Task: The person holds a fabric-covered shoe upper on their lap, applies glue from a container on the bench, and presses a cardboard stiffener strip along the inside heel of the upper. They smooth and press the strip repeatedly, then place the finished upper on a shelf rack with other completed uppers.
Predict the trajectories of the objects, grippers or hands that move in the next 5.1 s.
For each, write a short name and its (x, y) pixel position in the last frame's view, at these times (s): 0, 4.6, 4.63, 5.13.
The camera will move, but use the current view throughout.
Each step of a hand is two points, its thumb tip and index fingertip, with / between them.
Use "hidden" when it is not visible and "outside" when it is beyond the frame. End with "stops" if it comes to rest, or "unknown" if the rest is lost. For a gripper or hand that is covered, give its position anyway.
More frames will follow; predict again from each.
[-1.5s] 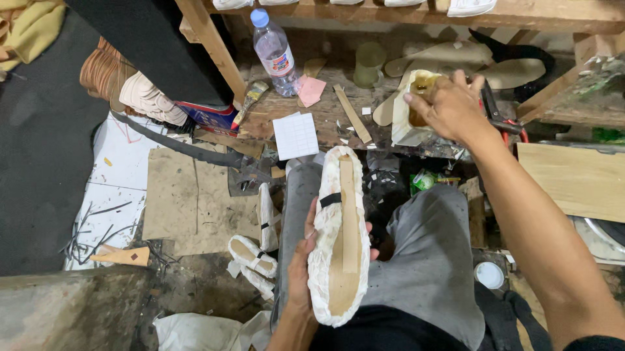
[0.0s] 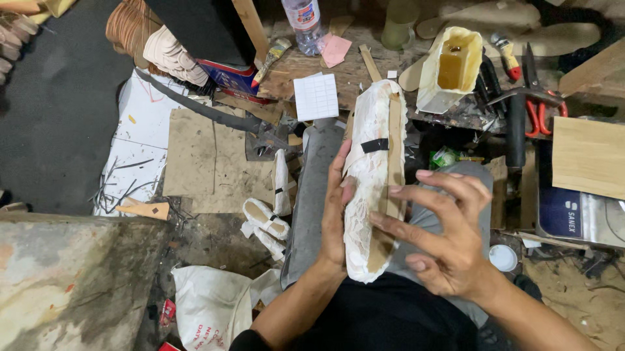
white fabric-covered shoe upper with cardboard insole and black tab: (374, 181) (441, 152) stops
right hand: (408, 258)/(377, 216) (456, 240)/(519, 175) stops

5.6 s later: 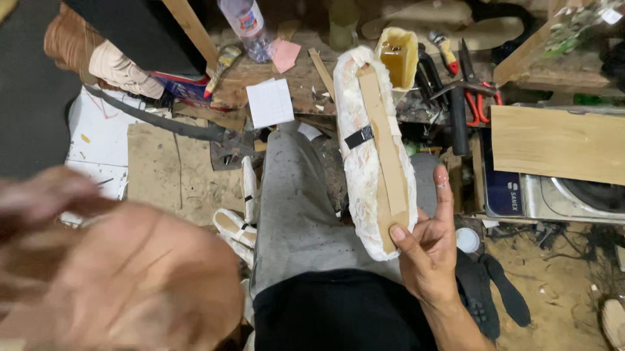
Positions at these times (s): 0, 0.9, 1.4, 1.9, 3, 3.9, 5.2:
white fabric-covered shoe upper with cardboard insole and black tab: (375, 154) (295, 176) (300, 175) (330, 160) (334, 169) (340, 186) (337, 194)
right hand: (391, 230)/(440, 170) (385, 88)/(402, 62) (380, 67)/(405, 65) (387, 193)/(354, 154) (356, 234)/(338, 187) (356, 261)/(340, 214) (362, 244)/(339, 222)

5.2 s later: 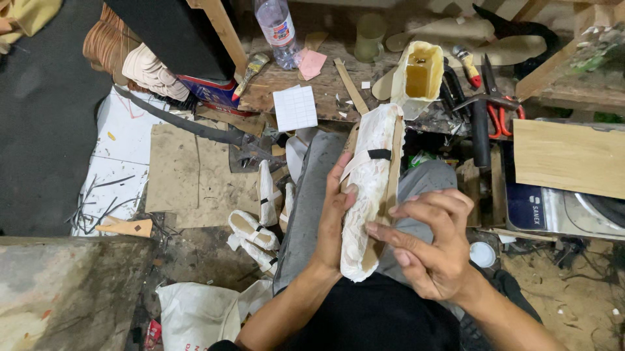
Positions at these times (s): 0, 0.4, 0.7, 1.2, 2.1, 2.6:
white fabric-covered shoe upper with cardboard insole and black tab: (371, 193) (370, 192) (368, 192) (399, 184) (325, 167) (365, 154)
left hand: (351, 191)/(351, 153) (348, 188)/(350, 151) (347, 188)/(349, 151) (362, 242)/(371, 157) (345, 199)/(296, 155) (384, 195)/(345, 148)
right hand: (399, 240)/(376, 219) (401, 230)/(380, 208) (403, 216)/(385, 195) (514, 161)/(473, 138) (390, 85)/(421, 91) (445, 148)/(405, 139)

